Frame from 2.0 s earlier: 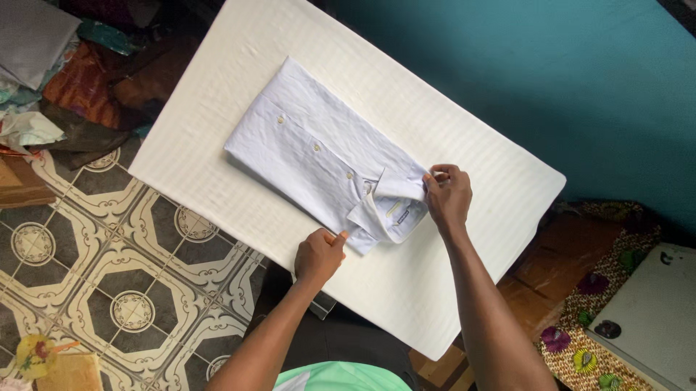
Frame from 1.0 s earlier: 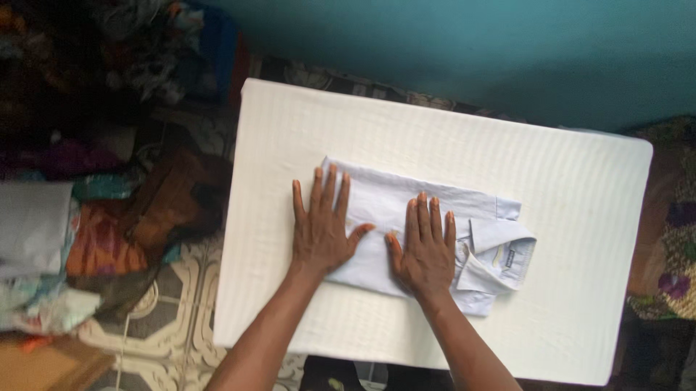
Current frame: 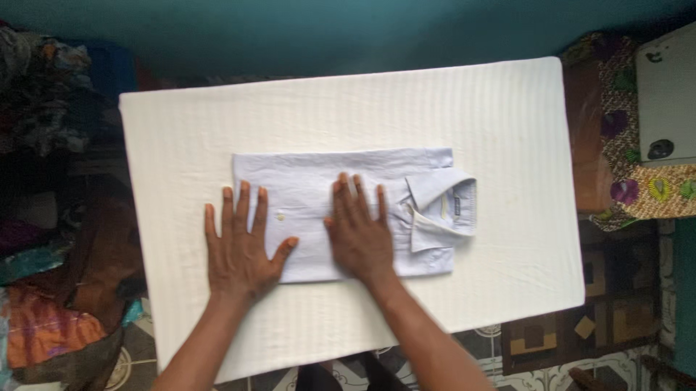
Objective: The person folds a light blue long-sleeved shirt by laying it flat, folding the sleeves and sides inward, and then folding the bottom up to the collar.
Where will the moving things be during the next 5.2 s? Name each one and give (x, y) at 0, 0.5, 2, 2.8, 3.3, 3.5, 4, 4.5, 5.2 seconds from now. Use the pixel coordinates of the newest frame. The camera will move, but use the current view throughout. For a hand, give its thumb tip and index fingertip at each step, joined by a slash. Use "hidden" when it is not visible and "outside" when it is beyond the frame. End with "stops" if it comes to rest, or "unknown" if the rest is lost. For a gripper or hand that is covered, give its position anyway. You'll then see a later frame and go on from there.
light blue collared shirt: (348, 215) (343, 214) (345, 208) (344, 221) (346, 223) (346, 221) (352, 220) (339, 215) (331, 221)
left hand: (296, 239)/(261, 189) (291, 241)/(256, 193) (286, 232)/(257, 183) (300, 211)/(268, 164) (304, 211)/(266, 160) (303, 205)/(265, 154) (304, 207)/(265, 153) (322, 193)/(299, 150) (329, 196)/(313, 157)
right hand: (321, 224)/(335, 186) (410, 291)/(436, 251) (309, 215)/(340, 169) (317, 216)/(353, 172) (327, 204)/(361, 160) (360, 180)/(389, 137) (380, 179)/(417, 134) (351, 178)/(369, 139) (385, 179)/(419, 140)

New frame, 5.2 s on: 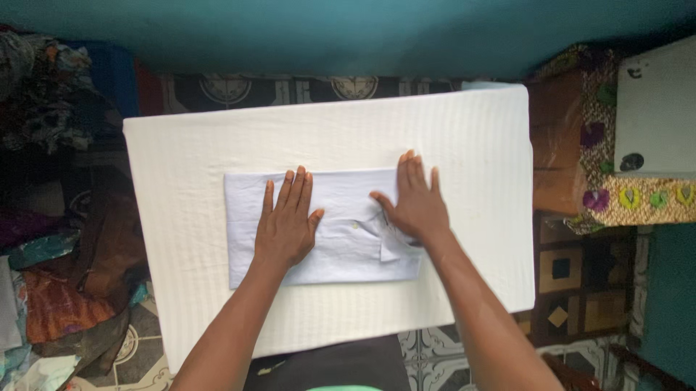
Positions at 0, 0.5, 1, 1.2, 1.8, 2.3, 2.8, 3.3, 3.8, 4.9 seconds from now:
light blue collared shirt: (324, 227) (334, 220) (329, 214) (337, 215) (338, 218) (326, 74) (323, 190) (317, 180) (319, 192) (321, 202)
left hand: (321, 208)/(307, 173) (309, 239)/(282, 201) (297, 238)/(268, 201) (260, 248)/(222, 238) (302, 260)/(298, 259) (242, 185)/(243, 164) (273, 299)/(277, 285) (316, 266)/(307, 234) (329, 244)/(308, 205) (330, 189)/(312, 141)
right hand: (372, 192)/(406, 155) (319, 292)/(336, 245) (429, 250)/(460, 228) (372, 207)/(388, 181) (311, 194)/(320, 169) (403, 116)/(398, 93) (405, 264)/(404, 250) (319, 260)/(332, 226) (334, 242)/(342, 202) (316, 178)/(324, 130)

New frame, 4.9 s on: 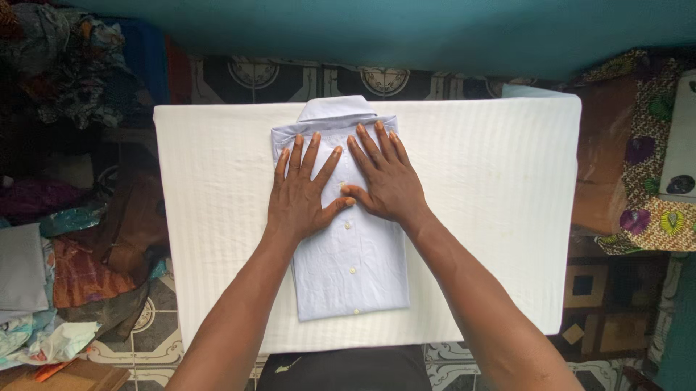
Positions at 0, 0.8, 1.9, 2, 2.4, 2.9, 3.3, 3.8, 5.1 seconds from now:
left hand: (355, 200)/(341, 148) (317, 332)/(319, 309) (294, 263)/(291, 247) (291, 214)/(284, 219) (285, 173)/(282, 185) (332, 213)/(313, 180) (344, 219)/(301, 167) (342, 218)/(300, 166) (348, 219)/(314, 166)
right hand: (342, 187)/(353, 137) (399, 306)/(397, 282) (406, 244)/(408, 226) (397, 197)/(406, 199) (389, 164)/(392, 175) (361, 202)/(378, 171) (344, 210)/(381, 162) (348, 200)/(380, 161) (340, 205)/(364, 162)

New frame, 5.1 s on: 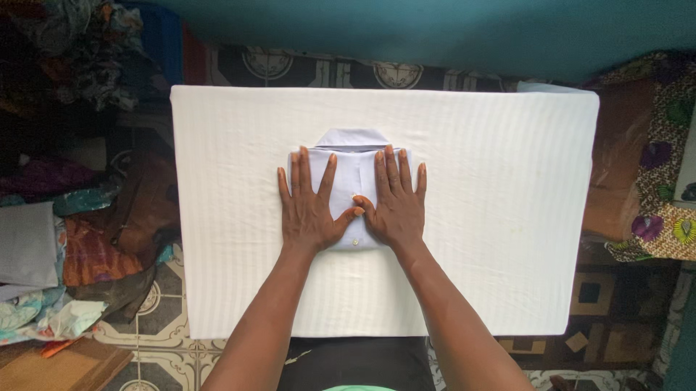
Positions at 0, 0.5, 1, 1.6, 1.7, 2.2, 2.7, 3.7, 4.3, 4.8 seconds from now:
light blue collared shirt: (350, 193) (350, 189) (345, 196) (353, 182) (357, 181) (376, 226) (393, 262) (416, 280) (413, 282) (415, 290)
left hand: (364, 209)/(331, 156) (316, 187)/(297, 151) (348, 219)/(317, 172) (318, 184)/(301, 190) (318, 183)/(301, 188) (339, 213)/(393, 195) (333, 234)/(408, 216) (348, 246)/(392, 243) (336, 248)/(388, 238) (334, 252)/(390, 241)
right hand: (356, 196)/(381, 153) (386, 184)/(415, 154) (368, 212)/(397, 176) (389, 188)/(401, 180) (395, 189)/(399, 180) (322, 276)/(341, 222) (517, 273)/(451, 231) (513, 271)/(456, 241) (503, 272)/(452, 243) (534, 283)/(472, 246)

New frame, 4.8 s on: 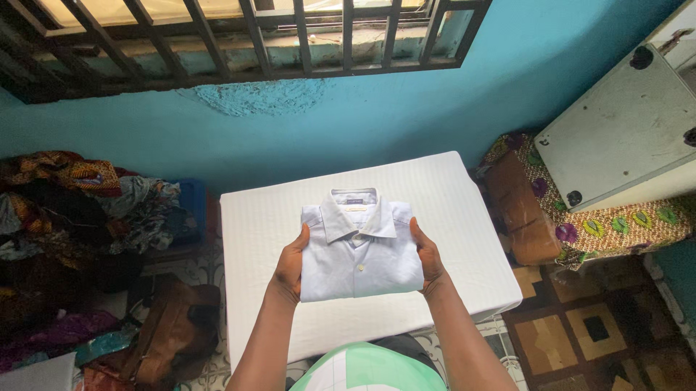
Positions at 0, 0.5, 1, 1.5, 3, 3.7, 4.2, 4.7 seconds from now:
light blue collared shirt: (359, 249) (361, 252) (361, 255) (360, 253) (433, 327) (442, 374) outside (596, 363)
right hand: (412, 219)/(382, 219) (408, 222)/(380, 221) (417, 220)/(381, 221) (408, 252)/(391, 237) (485, 296)/(450, 299) (499, 344)/(463, 342) (558, 386)/(515, 380) (663, 354)/(618, 341)

